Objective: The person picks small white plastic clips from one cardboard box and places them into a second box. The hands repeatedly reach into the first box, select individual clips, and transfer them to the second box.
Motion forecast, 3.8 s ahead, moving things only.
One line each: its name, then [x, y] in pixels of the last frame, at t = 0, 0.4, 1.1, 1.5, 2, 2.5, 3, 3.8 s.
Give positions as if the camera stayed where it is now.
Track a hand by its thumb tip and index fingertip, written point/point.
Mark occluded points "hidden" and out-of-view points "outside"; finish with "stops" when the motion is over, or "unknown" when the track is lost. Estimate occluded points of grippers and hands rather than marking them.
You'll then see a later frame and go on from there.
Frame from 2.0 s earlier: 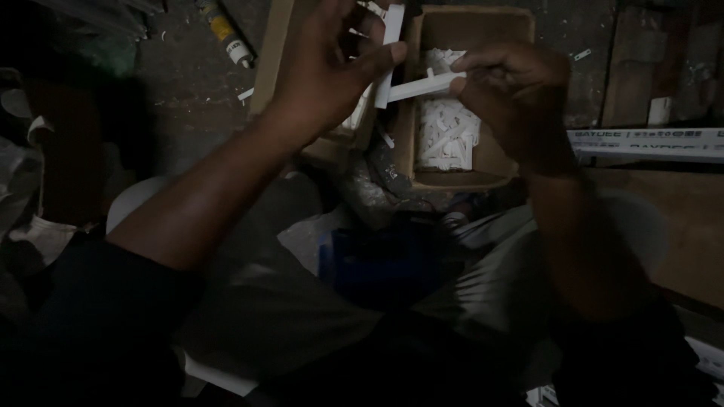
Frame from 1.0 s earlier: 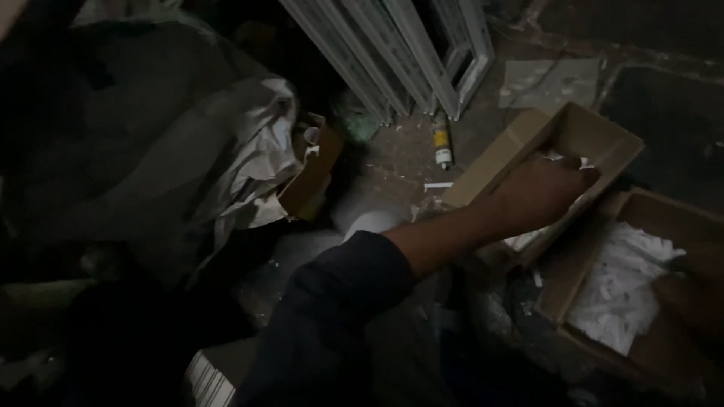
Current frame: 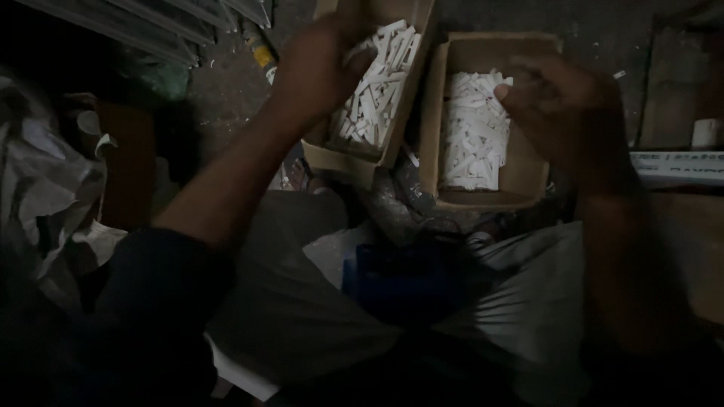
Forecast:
white plastic clip: hidden hidden hidden [473, 98] [475, 90] [456, 109] [448, 119] [427, 83]
left hand: [372, 59]/[369, 35] [366, 71]/[360, 70] [362, 57]/[354, 41] [437, 134]/[454, 111] [436, 119]/[450, 103] [439, 107]/[435, 105] [435, 117]/[432, 106] [418, 90]/[405, 91]
right hand: [499, 94]/[518, 65] [498, 92]/[517, 62] [490, 103]/[500, 70] [497, 78]/[495, 33] [503, 80]/[502, 35] [479, 88]/[472, 63] [469, 99]/[469, 69] [528, 60]/[530, 44]

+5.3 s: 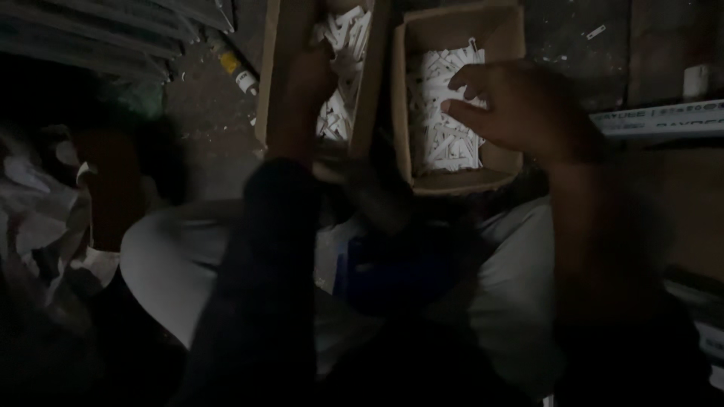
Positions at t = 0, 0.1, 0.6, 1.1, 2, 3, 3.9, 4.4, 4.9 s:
white plastic clip: hidden hidden hidden [370, 80] [385, 127] [367, 92] hidden hidden hidden
left hand: [337, 69]/[335, 49] [336, 71]/[330, 56] [305, 36]/[311, 22] [347, 79]/[347, 45] [376, 134]/[372, 124] [356, 105]/[356, 103] [304, 91]/[301, 75] [328, 70]/[322, 53] [297, 50]/[305, 23]
right hand: [447, 109]/[461, 81] [443, 109]/[454, 83] [438, 108]/[448, 79] [395, 100]/[388, 86] [393, 97]/[386, 87] [437, 84]/[429, 70] [461, 78]/[472, 52] [440, 85]/[454, 58] [431, 87]/[438, 64]

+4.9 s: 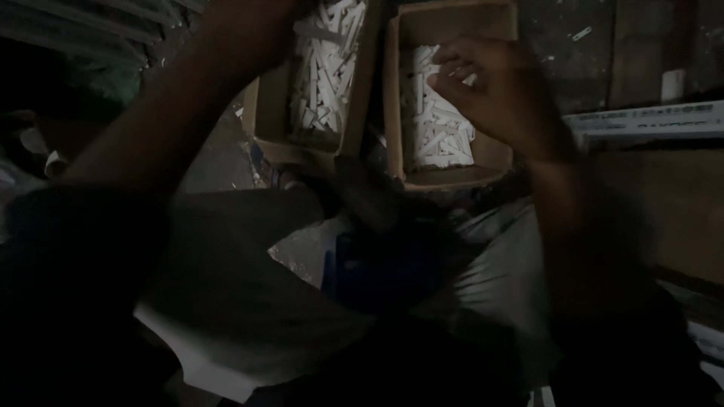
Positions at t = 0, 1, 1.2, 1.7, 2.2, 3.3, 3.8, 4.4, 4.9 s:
white plastic clip: [319, 34] [372, 91] [374, 94] [378, 102] [383, 81] [375, 92] [374, 112] [375, 120] [376, 107]
left hand: [290, 38]/[299, 10] [348, 69]/[354, 39] [349, 74]/[359, 43] [356, 80]/[363, 53] [384, 122]/[360, 24] [364, 95]/[368, 34] [360, 104]/[362, 69] [354, 110]/[354, 83] [355, 98]/[351, 70]
right hand: [429, 81]/[436, 58] [397, 98]/[402, 107] [398, 103]/[400, 112] [400, 113]/[401, 117] [404, 98]/[403, 105] [392, 110]/[402, 113] [392, 121]/[392, 124] [396, 119]/[398, 126] [399, 106]/[397, 112]

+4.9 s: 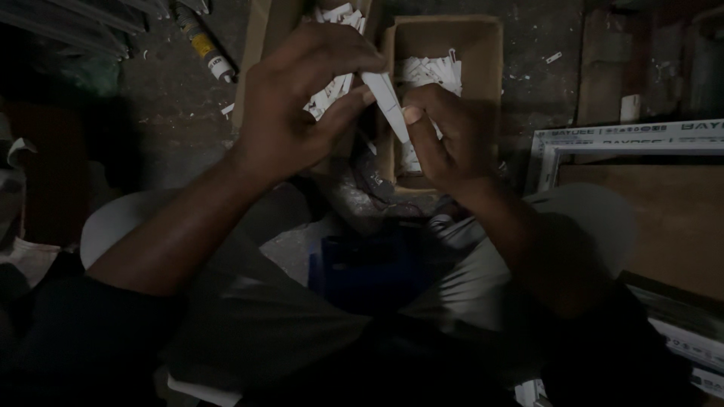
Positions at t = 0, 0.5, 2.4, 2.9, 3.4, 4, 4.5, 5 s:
white plastic clip: [387, 105] [381, 127] [440, 92] hidden hidden hidden hidden hidden
left hand: [370, 95]/[372, 66] [367, 120]/[381, 100] [320, 51]/[318, 34] [302, 98]/[297, 91] [294, 96]/[289, 94] [292, 109]/[294, 95] [291, 109]/[292, 96] [290, 68]/[291, 50]
right hand: [406, 106]/[403, 113] [395, 111]/[396, 106] [463, 95]/[476, 53] [445, 109]/[452, 70] [430, 113]/[437, 73] [428, 123]/[434, 84] [427, 126]/[431, 85] [430, 110]/[437, 70]

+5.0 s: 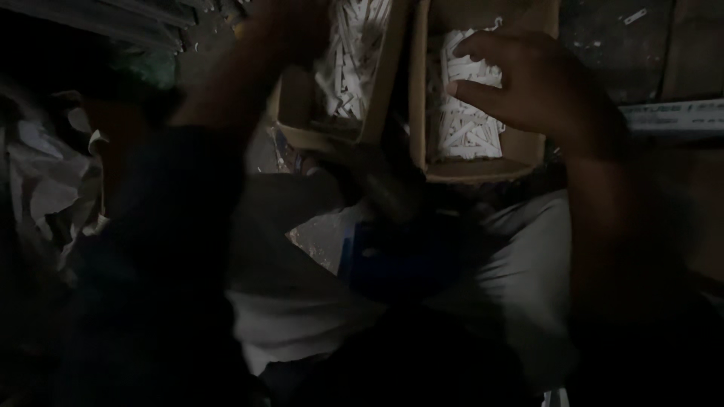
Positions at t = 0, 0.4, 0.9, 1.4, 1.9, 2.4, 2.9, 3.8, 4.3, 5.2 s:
white plastic clip: hidden [394, 10] [388, 13] [384, 7] [386, 36] [403, 72] [418, 84] [419, 76] [371, 26] [411, 72]
white plastic clip: hidden [387, 60] [441, 57] [432, 25] [440, 53] [449, 55] [454, 63] [452, 67] outside [495, 40]
left hand: [320, 53]/[321, 34] [372, 75]/[366, 49] [383, 71]/[371, 27] [381, 64]/[372, 24] [388, 90]/[372, 59] [395, 120]/[389, 91] [404, 141]/[406, 110] [397, 131]/[398, 111] [377, 71]/[362, 50] [392, 97]/[383, 54]
right hand: [456, 93]/[465, 48] [433, 43]/[424, 43] [464, 18]/[450, 23] [450, 34]/outside [435, 43]/outside [432, 50]/[414, 44] [444, 46]/[428, 72] [460, 37]/[420, 67] [509, 3]/[509, 7] [467, 59]/[474, 48]

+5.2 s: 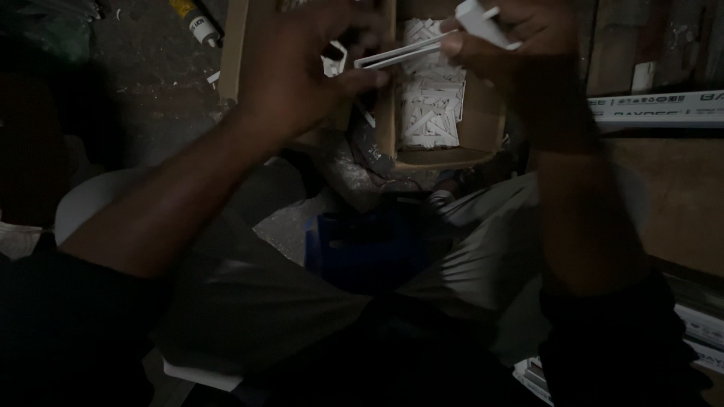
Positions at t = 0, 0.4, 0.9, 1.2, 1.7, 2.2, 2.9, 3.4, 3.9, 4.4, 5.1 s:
white plastic clip: [484, 25] [506, 19] [417, 22] [418, 11] [401, 63] [396, 78] [411, 16] [419, 14] [463, 10] [426, 47] hidden
left hand: [382, 77]/[377, 30] [380, 54]/[373, 4] [393, 37]/[399, 15] [399, 24]/[398, 9] [407, 40]/[393, 30] [399, 42]/[391, 31] [387, 78]/[377, 59] [388, 66]/[378, 51] outside [382, 72]/[370, 51] [303, 60]/[296, 52]
right hand: [458, 42]/[462, 32] [509, 3]/outside [440, 67]/[430, 33] [428, 31]/[440, 19] [426, 50]/[419, 37] [423, 43]/[424, 59] [424, 35]/[418, 47] [408, 55]/[407, 63] [460, 47]/[481, 53] [454, 36]/[451, 23] [454, 68]/[470, 30]

